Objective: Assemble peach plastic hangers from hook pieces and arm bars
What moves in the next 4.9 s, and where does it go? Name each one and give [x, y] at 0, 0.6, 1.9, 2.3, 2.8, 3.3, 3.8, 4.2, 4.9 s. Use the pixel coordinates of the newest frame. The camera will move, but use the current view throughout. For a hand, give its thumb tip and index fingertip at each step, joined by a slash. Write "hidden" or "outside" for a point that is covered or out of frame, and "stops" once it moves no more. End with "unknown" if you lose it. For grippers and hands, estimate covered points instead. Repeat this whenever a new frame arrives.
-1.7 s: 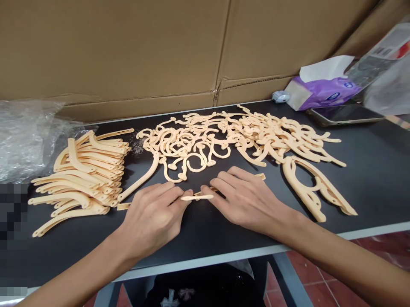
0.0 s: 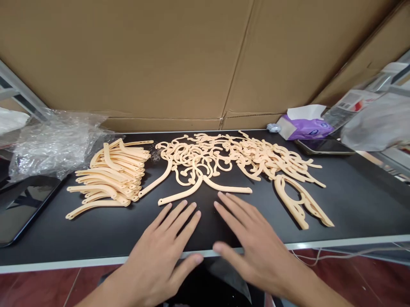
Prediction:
peach plastic folding hanger: [202, 178] [202, 178] [195, 189] [179, 201] stops
peach hanger end extension: hidden hidden hidden hidden hidden [264, 162] [259, 172] [253, 197] [250, 201]
left hand: [200, 248]/[204, 213] [203, 258]/[200, 216] [232, 190]/[227, 192] [215, 204]/[215, 211] [216, 206]/[215, 212] [224, 204]/[216, 208] stops
right hand: [215, 237]/[215, 202] [207, 256]/[215, 209] [206, 251]/[218, 211] [258, 181]/[254, 183] [247, 164]/[252, 168] [262, 159]/[261, 150] [253, 162]/[254, 167] [248, 194]/[251, 199] [246, 196]/[254, 202]

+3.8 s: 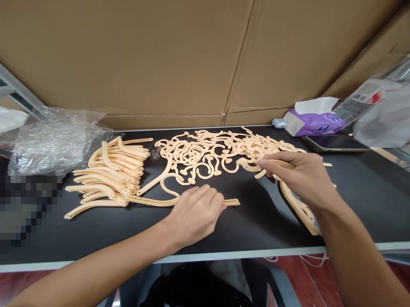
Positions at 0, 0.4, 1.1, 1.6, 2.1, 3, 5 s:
peach plastic folding hanger: [176, 200] [176, 200] [178, 200] [177, 202] [179, 202] [179, 201] [245, 184]
peach hanger end extension: [263, 172] [256, 198] [253, 203] [251, 201] [251, 203] [259, 202] hidden
left hand: [224, 203]/[215, 209] [223, 204]/[216, 212] [223, 204]/[216, 212] [221, 205]/[217, 212] [226, 204]/[217, 212] [219, 202]/[221, 207] [210, 180]/[210, 179]
right hand: [257, 161]/[257, 166] [250, 195]/[254, 201] [249, 197]/[256, 203] [250, 193]/[255, 202] [256, 196]/[264, 206] [267, 200]/[263, 206] unknown

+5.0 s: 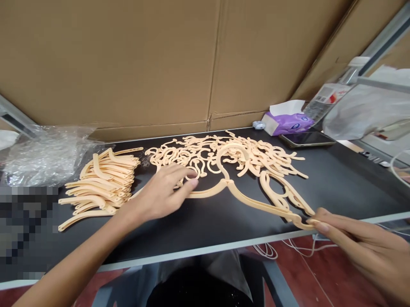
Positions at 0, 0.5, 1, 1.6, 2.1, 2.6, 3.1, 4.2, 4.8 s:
peach plastic folding hanger: [227, 182] [183, 186] [184, 191] [182, 187] [179, 186] [183, 188] [201, 169] [227, 153] [224, 162]
peach hanger end extension: hidden [259, 187] [254, 194] [249, 190] [245, 186] [245, 180] hidden hidden hidden
peach hanger end extension: hidden hidden [236, 155] [192, 159] [176, 182] [171, 184] [158, 185] [173, 207] [181, 192]
left hand: [193, 181]/[195, 181] [179, 193]/[175, 209] [179, 198]/[176, 213] [177, 195]/[174, 195] [180, 194]/[176, 190] [166, 184]/[169, 185] [156, 183]/[157, 187] [175, 210]/[174, 208] [177, 194]/[180, 193]

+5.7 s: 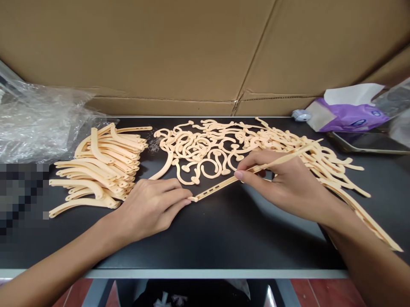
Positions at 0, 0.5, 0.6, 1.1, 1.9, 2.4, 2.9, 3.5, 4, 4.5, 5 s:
peach plastic folding hanger: [259, 168] [260, 168] [260, 169] [262, 171] [265, 176] [267, 179] [266, 178] [259, 171] [255, 174] [276, 164] [215, 106]
peach hanger end extension: [192, 199] [193, 200] [193, 201] [193, 198] [193, 197] [195, 193] [196, 194] [197, 191] [192, 187] hidden hidden
left hand: [186, 198]/[191, 200] [190, 201]/[196, 202] [191, 201]/[198, 202] [192, 198]/[197, 203] [189, 196]/[192, 203] [191, 193]/[190, 200] [186, 196]/[194, 198] [183, 196]/[192, 197] [183, 193]/[190, 193] [193, 194]/[198, 186] [165, 165]/[168, 166]
right hand: [238, 172]/[244, 185] [238, 172]/[243, 186] [238, 173]/[244, 187] [238, 174]/[241, 180] [241, 176]/[245, 184] [246, 176]/[250, 186] [243, 178]/[245, 186] [241, 172]/[246, 186] [241, 175]/[239, 185] [252, 161]/[254, 171] [266, 131]/[261, 148]

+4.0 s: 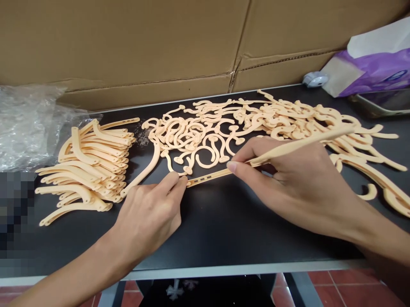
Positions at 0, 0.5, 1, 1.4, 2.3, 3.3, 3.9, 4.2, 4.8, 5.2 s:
peach plastic folding hanger: [256, 161] [281, 146] [198, 79] [219, 100] [234, 73] [180, 154] [203, 184] [203, 203] [206, 233] [204, 228]
peach hanger end extension: hidden hidden [300, 47] outside hidden hidden hidden hidden hidden hidden
peach hanger end extension: [186, 182] hidden hidden hidden [99, 123] hidden hidden hidden hidden hidden
left hand: [175, 190]/[184, 188] [185, 190]/[189, 181] [147, 162]/[153, 162] [154, 167]/[157, 164] [146, 157]/[145, 142] [185, 188]/[175, 185] [158, 175]/[168, 170] [169, 181]/[172, 159] [215, 269]/[211, 209] [198, 251]/[216, 211]
right hand: [238, 164]/[236, 176] [249, 146]/[253, 159] [266, 103]/[261, 127] [307, 63]/[301, 54] [294, 79]/[308, 98] [237, 129]/[243, 144] [240, 152]/[245, 168] [224, 176]/[224, 186] [214, 202]/[207, 203] [215, 194]/[210, 200]

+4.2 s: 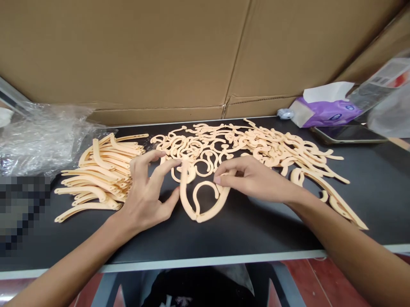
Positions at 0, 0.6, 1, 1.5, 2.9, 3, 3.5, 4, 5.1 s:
peach plastic folding hanger: [202, 200] [203, 223] [201, 220] [201, 212] [247, 216] [296, 206] [316, 195] [320, 196] [324, 200]
left hand: [175, 183]/[180, 165] [210, 252]/[207, 205] [196, 241]/[211, 205] [179, 213]/[198, 199] [180, 201]/[181, 205] [180, 201]/[181, 206] [181, 201]/[181, 206] [181, 201]/[181, 205] [162, 176]/[166, 170]
right hand: [218, 180]/[218, 188] [210, 201]/[204, 202] [211, 194]/[207, 200] [209, 193]/[219, 200] [257, 246]/[254, 224] [293, 235]/[304, 213] [314, 209]/[323, 198] [318, 210]/[331, 205] [198, 172]/[195, 170]

